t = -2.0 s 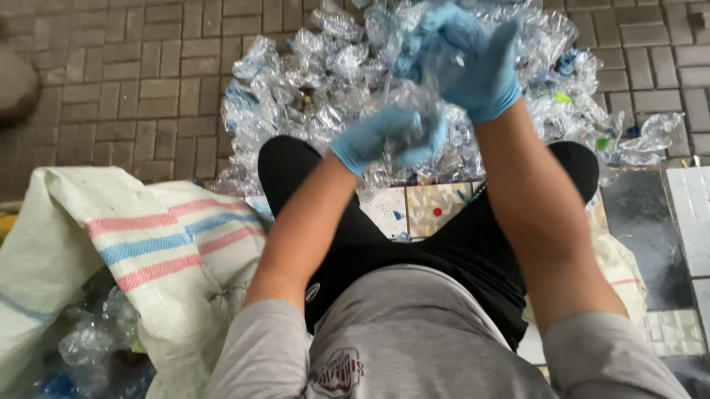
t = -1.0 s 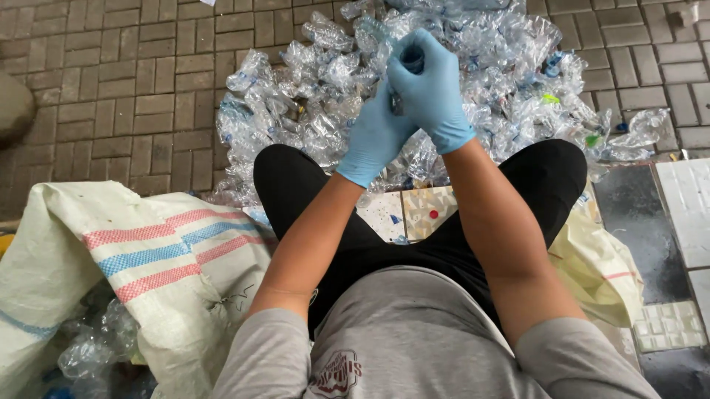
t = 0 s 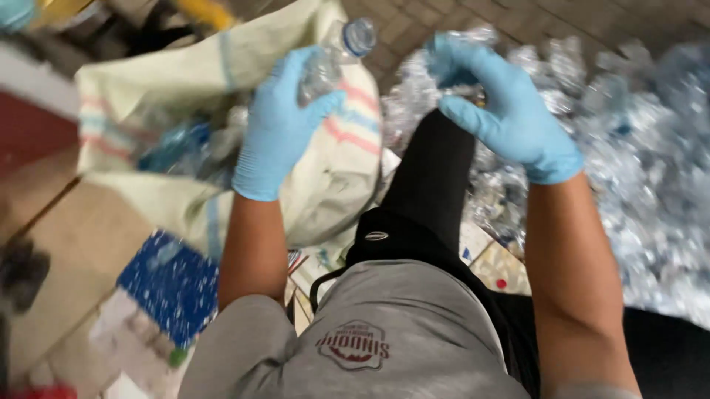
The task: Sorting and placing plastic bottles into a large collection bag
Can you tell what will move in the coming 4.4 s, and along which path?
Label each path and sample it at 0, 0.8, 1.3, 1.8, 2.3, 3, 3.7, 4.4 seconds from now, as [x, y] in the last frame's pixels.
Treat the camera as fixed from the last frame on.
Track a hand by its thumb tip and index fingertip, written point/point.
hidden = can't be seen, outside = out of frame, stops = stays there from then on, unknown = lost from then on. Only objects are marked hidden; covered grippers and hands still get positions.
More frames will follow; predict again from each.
clear plastic bottle with blue neck ring: [327, 64] [140, 112] hidden hidden hidden hidden hidden hidden
clear plastic bottle with blue neck ring: hidden hidden hidden hidden hidden [581, 177] [533, 266] [544, 220]
left hand: [338, 98]/[318, 52] [119, 111]/[64, 74] [252, 76]/[206, 14] unknown
right hand: [446, 107]/[442, 52] [428, 131]/[407, 101] [507, 119]/[499, 93] [597, 213]/[595, 208] [504, 212]/[514, 203] [579, 191]/[582, 188] [624, 262]/[599, 244] [566, 187]/[568, 189]

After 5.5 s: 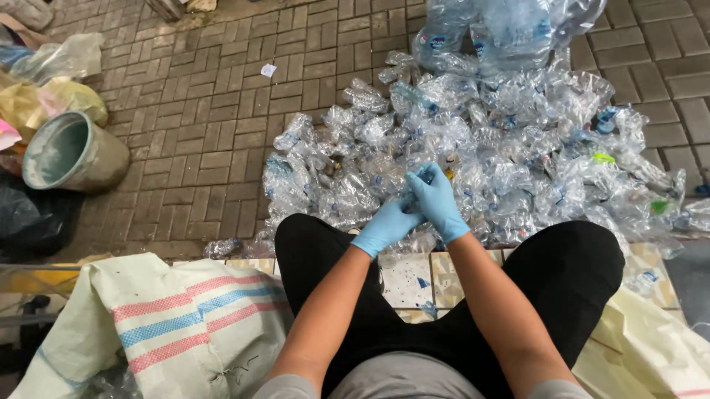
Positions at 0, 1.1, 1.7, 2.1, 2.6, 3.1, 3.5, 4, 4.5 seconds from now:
clear plastic bottle with blue neck ring: [412, 201] [411, 210] [420, 215] [423, 241] [412, 212] [416, 199] [415, 198] [250, 208] outside
left hand: [424, 222]/[422, 214] [425, 232]/[415, 230] [432, 238]/[421, 239] [422, 256]/[427, 268] [422, 232]/[419, 234] [420, 217]/[418, 219] [428, 207]/[419, 209] [274, 225]/[276, 204] outside
right hand: [406, 177]/[414, 176] [404, 182]/[406, 184] [404, 196]/[410, 192] [438, 207]/[428, 211] [406, 176]/[413, 193] [409, 172]/[414, 180] [404, 170]/[410, 181] [226, 186]/[197, 173] [108, 389]/[49, 347]

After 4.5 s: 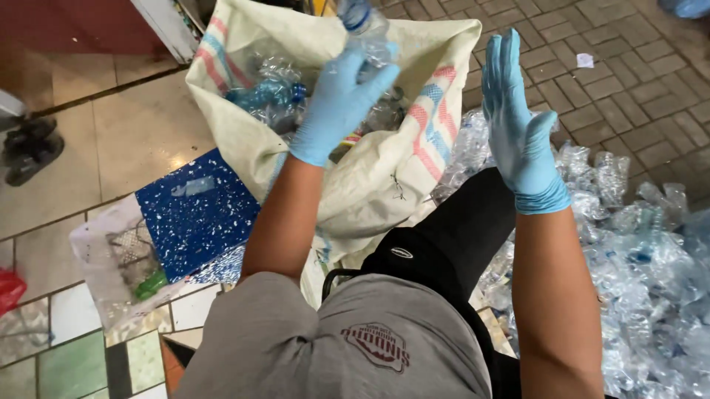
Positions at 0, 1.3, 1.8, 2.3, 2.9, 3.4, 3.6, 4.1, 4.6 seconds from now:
clear plastic bottle with blue neck ring: hidden hidden hidden [552, 359] [649, 290] [666, 304] [674, 303] [684, 303] [689, 294]
left hand: [391, 72]/[392, 55] [662, 247]/[673, 224] [666, 289]/[656, 261] [623, 299]/[631, 279] [640, 309]/[657, 287] [610, 338]/[641, 309] [621, 332]/[636, 314] [640, 333]/[667, 317] [666, 310]/[660, 312]
right hand: [552, 118]/[504, 42] [631, 250]/[649, 240] [565, 330]/[585, 339] [541, 350]/[546, 364] [642, 309]/[655, 306] [644, 289]/[690, 298] [656, 289]/[691, 295] [681, 298]/outside [686, 283]/outside

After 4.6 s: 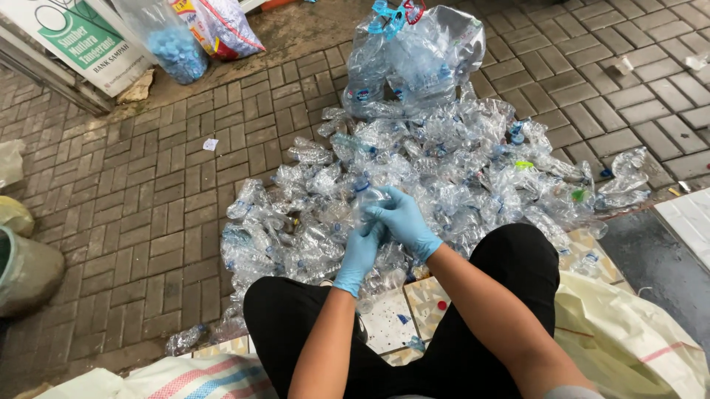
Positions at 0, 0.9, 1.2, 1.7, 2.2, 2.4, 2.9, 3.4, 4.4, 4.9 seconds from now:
clear plastic bottle with blue neck ring: [373, 208] [385, 215] [386, 209] [383, 210] [374, 218] [377, 229] [383, 225] [398, 247] [404, 261] [405, 229]
left hand: [386, 224]/[390, 223] [368, 232]/[396, 229] [382, 247]/[397, 234] [398, 247]/[388, 227] [392, 242]/[390, 240] [402, 256]/[399, 246] [405, 250]/[396, 243] [398, 265]/[415, 283] [414, 273]/[427, 288] [424, 248]/[407, 239]
right hand: [361, 214]/[367, 188] [378, 195]/[382, 183] [377, 203]/[384, 168] [366, 210]/[373, 176] [349, 214]/[361, 199] [360, 217]/[358, 195] [361, 202]/[368, 197] [412, 207]/[384, 209] [412, 215]/[394, 224] [384, 200]/[389, 206]

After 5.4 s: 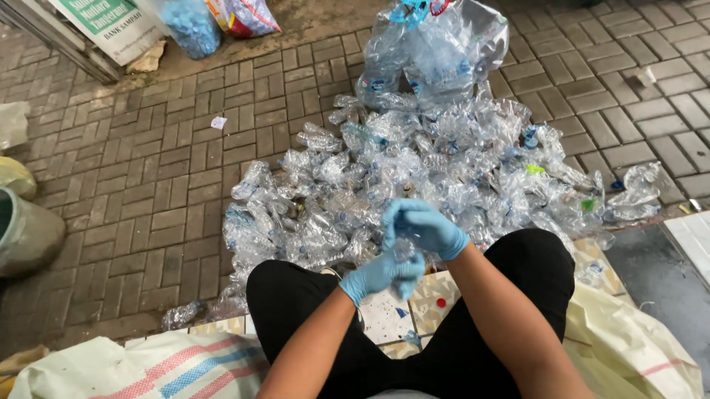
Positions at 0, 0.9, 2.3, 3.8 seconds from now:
clear plastic bottle with blue neck ring: [404, 255] [391, 219] [351, 168] outside
left hand: [425, 267]/[415, 274] [404, 234]/[400, 229] [363, 198]/[362, 192] outside
right hand: [401, 213]/[385, 219] [378, 190]/[381, 200] [359, 210]/[355, 194] [360, 282]/[362, 275]

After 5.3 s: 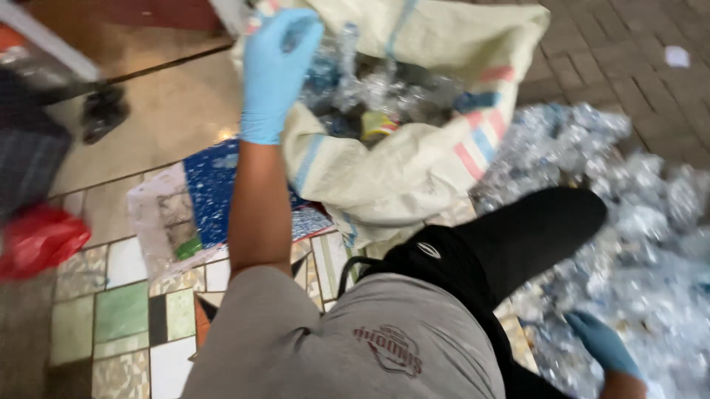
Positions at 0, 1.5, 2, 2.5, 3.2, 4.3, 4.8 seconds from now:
cloudy clear plastic bottle: hidden hidden [533, 323] [601, 307] [691, 357] [655, 354] outside
left hand: [319, 35]/[315, 24] outside [708, 305]/outside outside [676, 367]/[675, 370] [630, 362]/[630, 338] [647, 378]/[630, 396]
right hand: [571, 318]/[570, 318] [534, 327]/[536, 329] [522, 301]/[508, 304] [604, 331]/[589, 325] [690, 390]/outside [691, 347]/[703, 356] outside

